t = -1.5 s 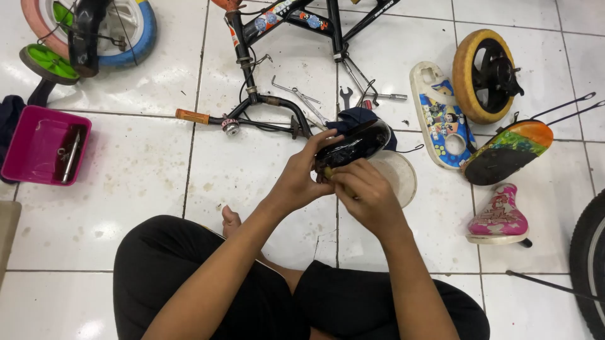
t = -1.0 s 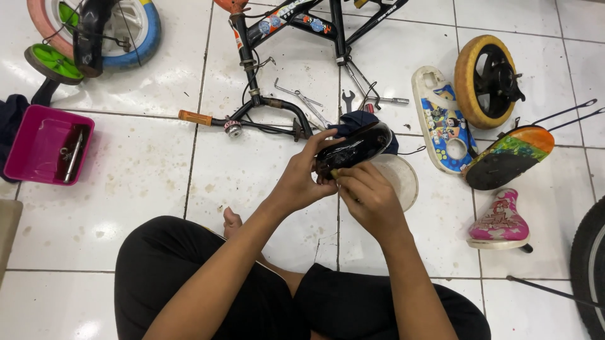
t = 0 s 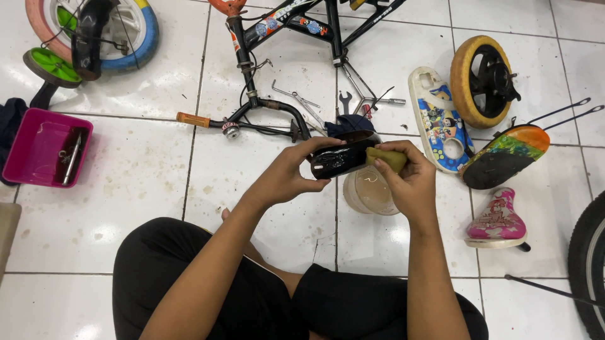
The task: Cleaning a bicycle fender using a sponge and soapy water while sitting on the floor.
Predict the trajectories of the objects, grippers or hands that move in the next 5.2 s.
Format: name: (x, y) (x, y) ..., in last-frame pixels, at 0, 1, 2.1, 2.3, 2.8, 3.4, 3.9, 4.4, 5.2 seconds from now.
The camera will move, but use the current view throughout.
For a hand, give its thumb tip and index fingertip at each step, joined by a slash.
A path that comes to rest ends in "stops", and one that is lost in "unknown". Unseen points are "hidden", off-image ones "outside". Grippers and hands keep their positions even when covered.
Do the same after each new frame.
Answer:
black bicycle fender: (345, 157) (291, 133) (282, 186) (282, 186) (271, 183) stops
yellow-green sponge: (388, 159) (341, 176) (378, 177) (386, 170) (364, 176) (372, 178) (386, 176) (384, 171) (386, 169)
left hand: (327, 183)/(342, 141) (313, 145)/(327, 120) (355, 191)/(351, 184) (353, 190)/(354, 179) (355, 193)/(354, 165) (356, 192)/(355, 162) (352, 190)/(361, 157) (351, 189)/(357, 156) (346, 191)/(351, 159)
right hand: (372, 162)/(380, 151) (332, 176)/(342, 172) (367, 165)/(368, 163) (378, 158)/(378, 154) (354, 173)/(358, 162) (360, 168)/(361, 165) (374, 161)/(374, 162) (378, 163)/(383, 161) (357, 169)/(369, 155)

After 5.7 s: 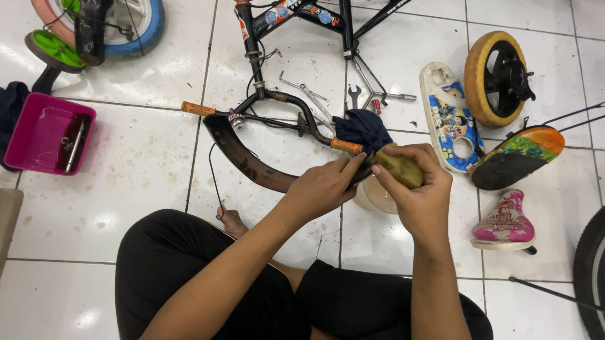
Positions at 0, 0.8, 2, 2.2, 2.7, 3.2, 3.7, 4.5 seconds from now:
black bicycle fender: (278, 180) (277, 168) (324, 154) (328, 136) (330, 146) (318, 146) (330, 159) (335, 136)
yellow-green sponge: (400, 167) (393, 170) (415, 156) (423, 159) (389, 173) (412, 156) (361, 177) (374, 174)
left hand: (356, 187)/(363, 154) (339, 182)/(363, 150) (276, 178)/(283, 150) (275, 157)/(281, 137) (290, 141)/(297, 135) (293, 131)/(294, 125) (313, 145)/(327, 138) (274, 130)/(276, 93)
right hand: (370, 167)/(385, 153) (372, 163)/(374, 158) (400, 152)/(406, 138) (398, 160)/(413, 140) (402, 156)/(378, 154) (394, 152)/(403, 139) (327, 189)/(345, 166) (345, 182)/(359, 166)

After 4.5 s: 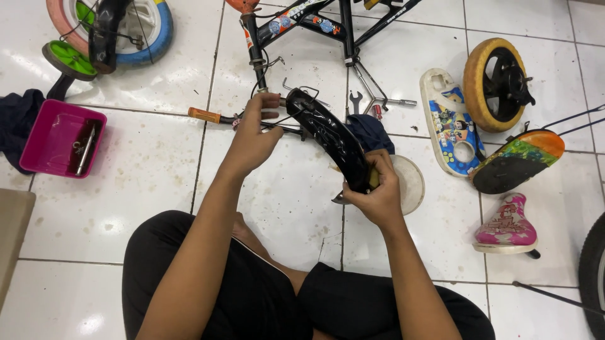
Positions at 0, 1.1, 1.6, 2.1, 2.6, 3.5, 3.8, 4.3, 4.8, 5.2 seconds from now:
black bicycle fender: (336, 140) (347, 140) (348, 141) (343, 142) (339, 146) (331, 153) stops
yellow-green sponge: (373, 177) (386, 181) (382, 182) (391, 178) stops
left hand: (276, 134)/(278, 98) (303, 119)/(295, 154) (302, 120)/(297, 156) (294, 127)/(293, 159) (294, 151)/(290, 170) (280, 155)/(279, 162) (280, 155)/(278, 161) (279, 154)/(278, 162) (280, 152)/(278, 156) (279, 152)/(278, 155)
right hand: (345, 184)/(359, 168) (378, 189)/(381, 179) (376, 194)/(379, 175) (381, 175)/(381, 171) (377, 177)/(380, 171) (376, 188)/(378, 167) (379, 175)/(380, 169) (376, 182)/(378, 171) (376, 181)/(375, 171) (382, 173)/(379, 169)

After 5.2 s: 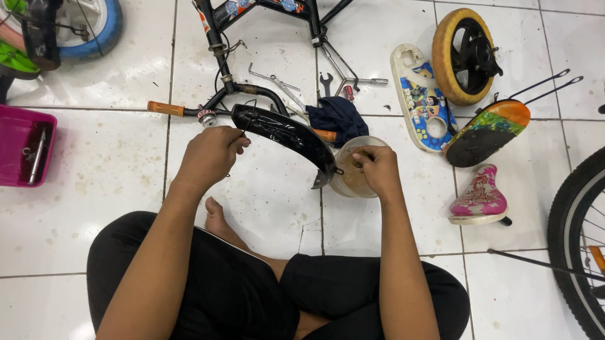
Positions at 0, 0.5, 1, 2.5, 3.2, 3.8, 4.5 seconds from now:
right hand: (354, 156)/(352, 151) (346, 166)/(346, 154) (349, 157)/(346, 156) (354, 157)/(353, 153) (354, 160)/(351, 153) (348, 162)/(346, 156) (351, 156)/(347, 152)

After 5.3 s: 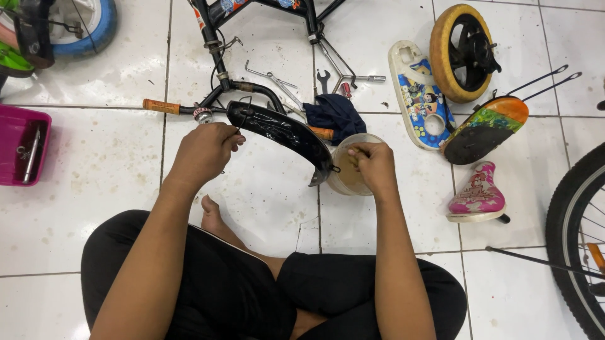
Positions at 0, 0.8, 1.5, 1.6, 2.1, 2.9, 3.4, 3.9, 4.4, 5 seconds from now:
black bicycle fender: (294, 133) (295, 133) (294, 134) (294, 134) (294, 133) (295, 135) (296, 134) (297, 132) (296, 129) (253, 116)
yellow-green sponge: (358, 155) (362, 151) (359, 150) (357, 151) (360, 152) (362, 150) (359, 151) (362, 151) (358, 131) (257, 114)
left hand: (237, 139)/(239, 141) (238, 138)/(239, 142) (238, 137)/(238, 139) (237, 137)/(238, 139) (238, 137)/(239, 139) (238, 138)/(239, 145) (238, 137)/(238, 146) (238, 135)/(239, 145) (243, 134)/(244, 143) (251, 137)/(256, 148)
right hand: (350, 151)/(348, 147) (351, 149)/(349, 146) (348, 150)/(348, 144) (345, 155)/(347, 143) (353, 152)/(350, 149) (353, 148)/(351, 146) (352, 149)/(353, 147) (353, 149)/(351, 149) (345, 134)/(358, 124) (261, 121)/(255, 101)

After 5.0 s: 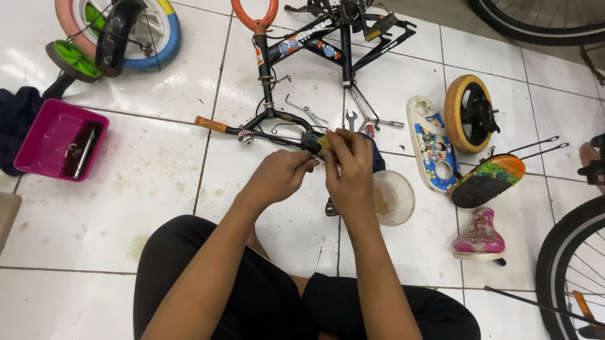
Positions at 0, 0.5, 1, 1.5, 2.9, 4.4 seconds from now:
black bicycle fender: (317, 144) (316, 140) (322, 136) (326, 136) (326, 139) (342, 149)
yellow-green sponge: (326, 144) (327, 145) (323, 149) (318, 151) (339, 139) (336, 135)
left hand: (314, 161)/(313, 171) (312, 160)/(312, 171) (314, 158)/(314, 169) (313, 159)/(312, 169) (321, 157)/(324, 163) (316, 156)/(320, 162)
right hand: (328, 150)/(327, 133) (328, 151)/(328, 138) (326, 155)/(324, 141) (324, 156)/(319, 144) (339, 144)/(341, 132) (326, 140)/(333, 121)

